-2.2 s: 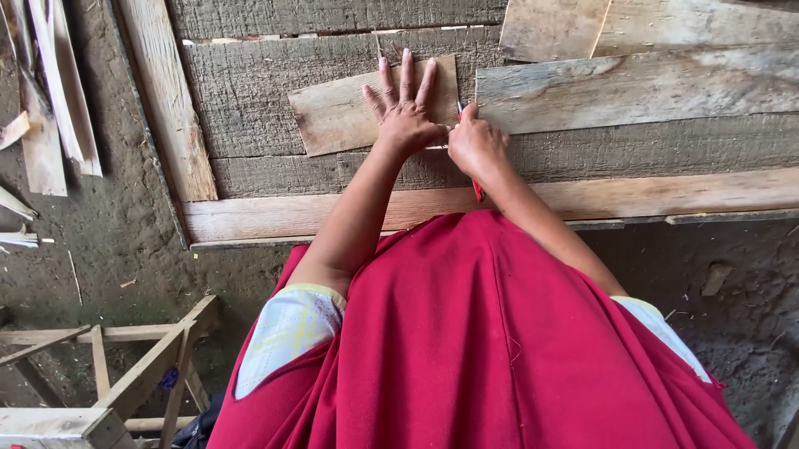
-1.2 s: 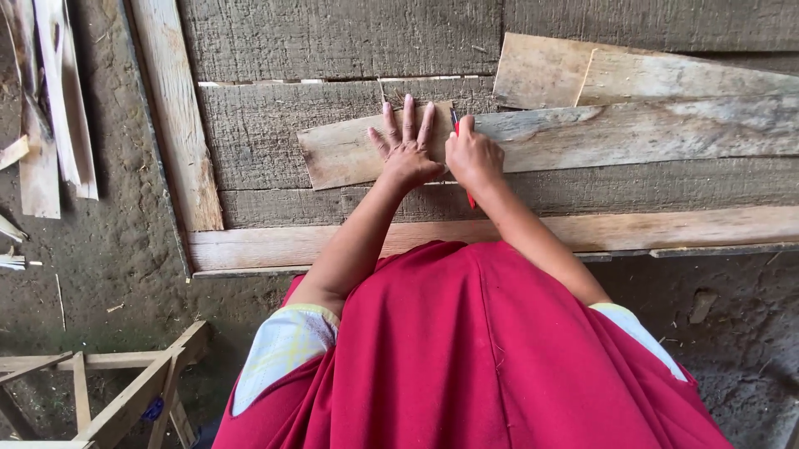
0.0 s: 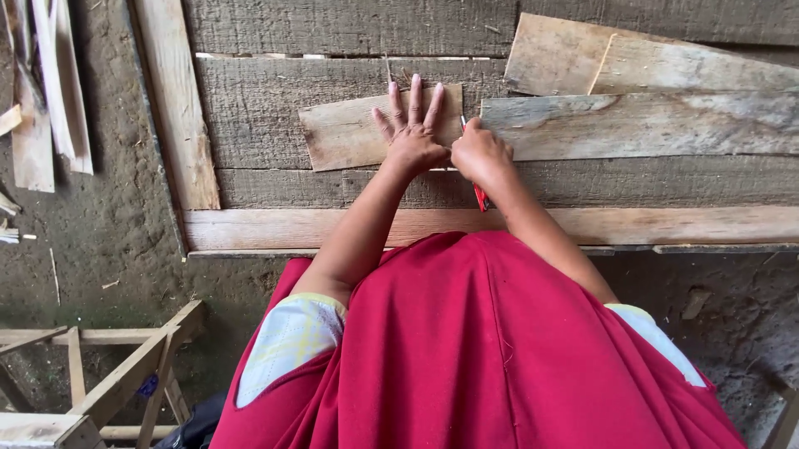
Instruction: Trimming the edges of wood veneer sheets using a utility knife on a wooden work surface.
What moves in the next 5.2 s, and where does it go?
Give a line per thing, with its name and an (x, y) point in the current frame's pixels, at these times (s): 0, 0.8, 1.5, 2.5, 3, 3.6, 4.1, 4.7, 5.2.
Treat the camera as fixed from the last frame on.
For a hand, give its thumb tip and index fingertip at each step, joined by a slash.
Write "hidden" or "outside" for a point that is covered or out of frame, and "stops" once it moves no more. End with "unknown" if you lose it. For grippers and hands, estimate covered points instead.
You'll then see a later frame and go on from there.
red utility knife: (474, 172) (472, 174) (469, 137) (474, 168) (482, 200) (495, 122) (491, 86) (518, 1) (505, 10)
short tan veneer piece: (381, 127) (383, 126) (382, 132) (381, 122) (382, 118) (403, 96) (395, 34) outside outside
left hand: (444, 144)/(435, 88) (455, 152)/(436, 85) (450, 156)/(438, 92) (446, 135)/(434, 80) (453, 143)/(425, 71) (440, 99)/(442, 40) (334, 67)/(301, 56) (392, 34)/outside (409, 20)/outside
right hand: (466, 143)/(479, 131) (469, 179)/(483, 165) (458, 112)/(472, 103) (465, 141)/(480, 128) (473, 172)/(483, 170) (473, 108)/(489, 93) (468, 73)/(481, 38) outside (486, 1)/outside

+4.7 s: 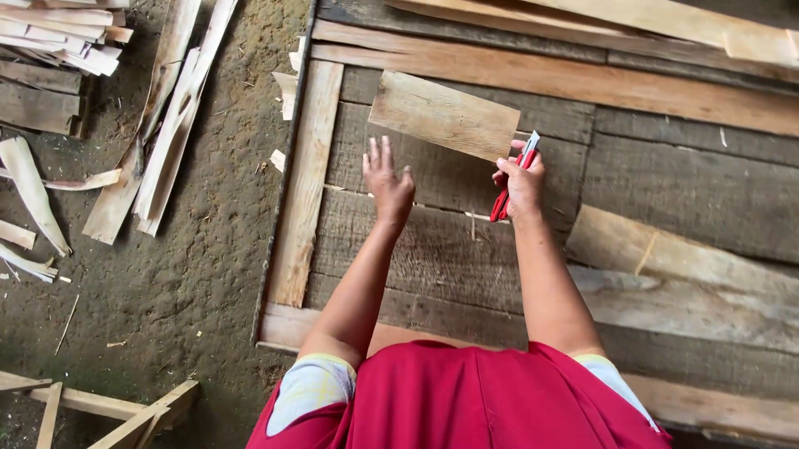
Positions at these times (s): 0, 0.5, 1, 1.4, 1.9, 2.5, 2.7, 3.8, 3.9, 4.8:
red utility knife: (516, 176) (506, 177) (501, 170) (499, 162) (506, 167) (502, 169) (502, 170) (506, 175) (511, 180) (554, 214)
short tan veneer piece: (444, 117) (436, 131) (427, 120) (423, 110) (425, 105) (431, 105) (434, 105) (442, 111) (424, 35) (424, 35)
long gray-streaked veneer strip: (687, 314) (687, 314) (687, 314) (687, 314) (687, 314) (687, 314) (687, 314) (687, 314) (687, 314) (706, 255)
left hand: (410, 172)/(388, 137) (428, 163)/(407, 138) (429, 158)/(404, 138) (430, 156)/(404, 137) (433, 154)/(405, 135) (436, 158)/(411, 137) (437, 158)/(412, 137) (440, 158)/(415, 136) (440, 161)/(418, 136) (508, 217)/(513, 195)
right hand: (502, 163)/(516, 144) (491, 167)/(501, 149) (483, 170)/(493, 148) (484, 167)/(492, 146) (488, 165)/(497, 144) (486, 174)/(495, 153) (486, 174)/(496, 154) (491, 178)/(503, 159) (495, 183)/(504, 170) (551, 226)/(555, 212)

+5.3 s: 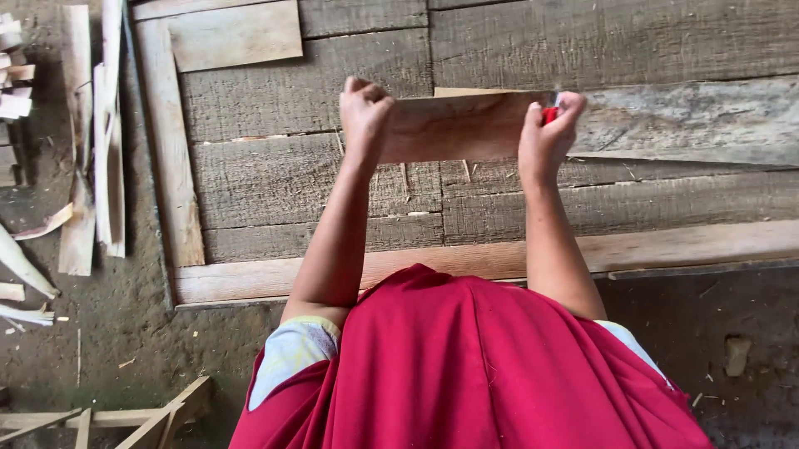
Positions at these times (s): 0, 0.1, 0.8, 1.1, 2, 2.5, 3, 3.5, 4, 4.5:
red utility knife: (551, 114) (560, 111) (502, 152) (493, 160) (472, 169) (475, 182) (474, 185) (474, 193) (476, 211) (476, 222)
long gray-streaked veneer strip: (599, 122) (588, 111) (554, 109) (537, 116) (544, 132) (543, 139) (539, 139) (541, 137) (550, 137) (560, 144)
left hand: (382, 104)/(383, 101) (369, 93)/(367, 92) (402, 139)/(405, 142) (387, 144)/(381, 137) (454, 183)/(444, 143) stops
right hand: (540, 110)/(559, 100) (545, 107)/(554, 110) (489, 136)/(502, 124) (484, 138)/(484, 138) (459, 147)/(463, 141) (461, 150)/(467, 140) (465, 155)/(467, 149) (463, 167)/(468, 160) (466, 187)/(473, 178) (467, 204)/(476, 194)

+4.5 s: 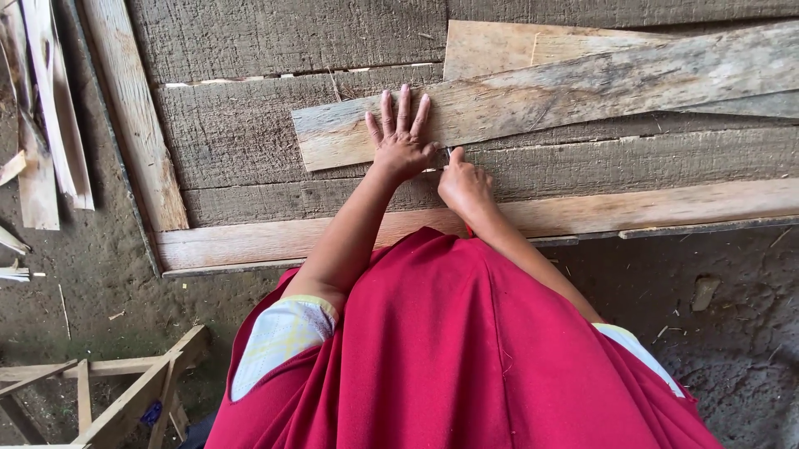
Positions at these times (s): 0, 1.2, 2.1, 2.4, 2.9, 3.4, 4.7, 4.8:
red utility knife: (458, 190) (439, 135) (414, 137) (411, 138) (408, 144) (416, 159) (409, 130) (408, 130)
long gray-streaked veneer strip: (549, 97) (527, 73) (491, 91) (487, 93) (483, 89) (489, 83) (498, 93) (496, 92)
left hand: (434, 147)/(424, 98) (394, 137)/(370, 81) (391, 142)/(372, 93) (391, 142)/(373, 93) (393, 139)/(374, 89) (394, 137)/(374, 84) (393, 143)/(375, 92) (392, 143)/(374, 92)
right hand: (448, 170)/(458, 158) (426, 101)/(430, 101) (386, 102)/(401, 96) (390, 103)/(404, 98) (388, 107)/(401, 101) (397, 128)/(409, 123) (391, 100)/(402, 95) (391, 98)/(401, 92)

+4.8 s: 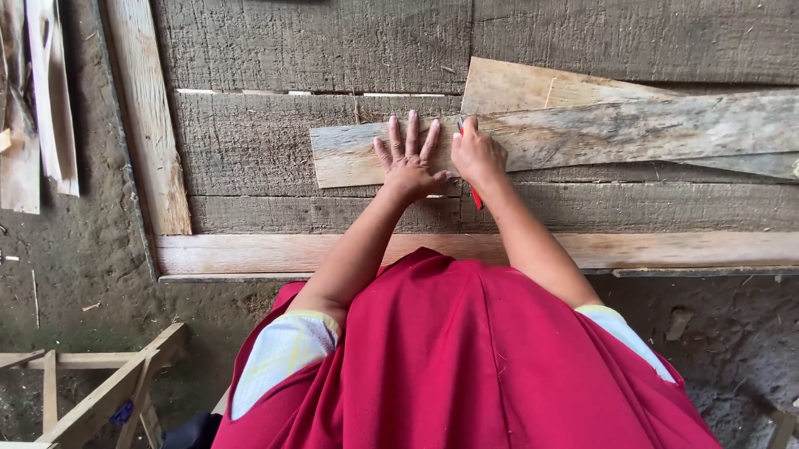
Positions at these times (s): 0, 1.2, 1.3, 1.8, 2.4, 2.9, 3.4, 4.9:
red utility knife: (469, 165) (471, 198) (470, 199) (463, 188) (488, 124) (484, 121) (505, 127) (522, 160)
long gray-streaked veneer strip: (558, 136) (558, 124) (559, 125) (559, 123) (574, 106) (644, 97) (674, 98) (586, 129)
short gray-tinted veneer piece: hidden hidden hidden hidden hidden (440, 98) (381, 121) (365, 130)
left hand: (446, 174)/(434, 123) (450, 163)/(436, 111) (449, 164)/(435, 110) (446, 161)/(434, 106) (362, 131)/(321, 117) (396, 102)/(378, 51) (437, 118)/(435, 97) (491, 166)/(491, 130)
right hand: (458, 134)/(465, 127) (462, 171)/(469, 165) (461, 173)/(468, 166) (455, 191)/(467, 179) (485, 131)/(484, 99) (487, 138)/(486, 101) (494, 139)/(500, 104) (513, 138)/(520, 133)

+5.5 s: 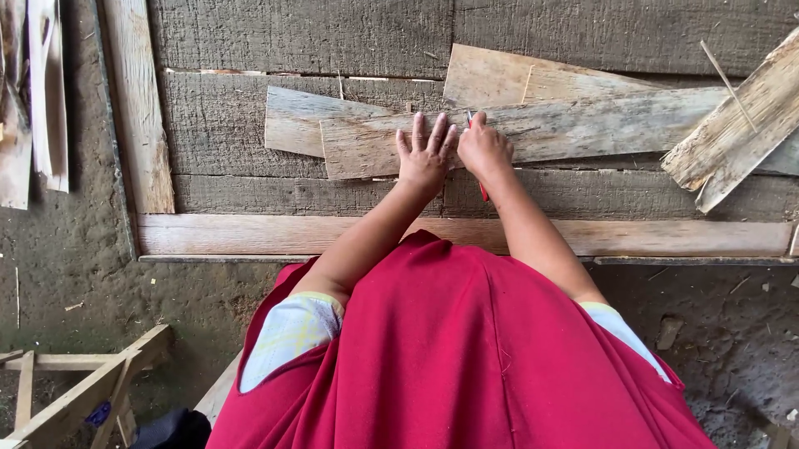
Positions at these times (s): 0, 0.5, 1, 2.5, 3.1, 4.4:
red utility knife: (477, 157) (477, 173) (480, 195) (479, 164) (481, 189) (478, 161)
right hand: (471, 132)/(478, 120) (468, 147)/(480, 134) (473, 171)/(479, 162) (468, 130)/(476, 125) (475, 164)/(483, 151) (472, 136)/(480, 128)

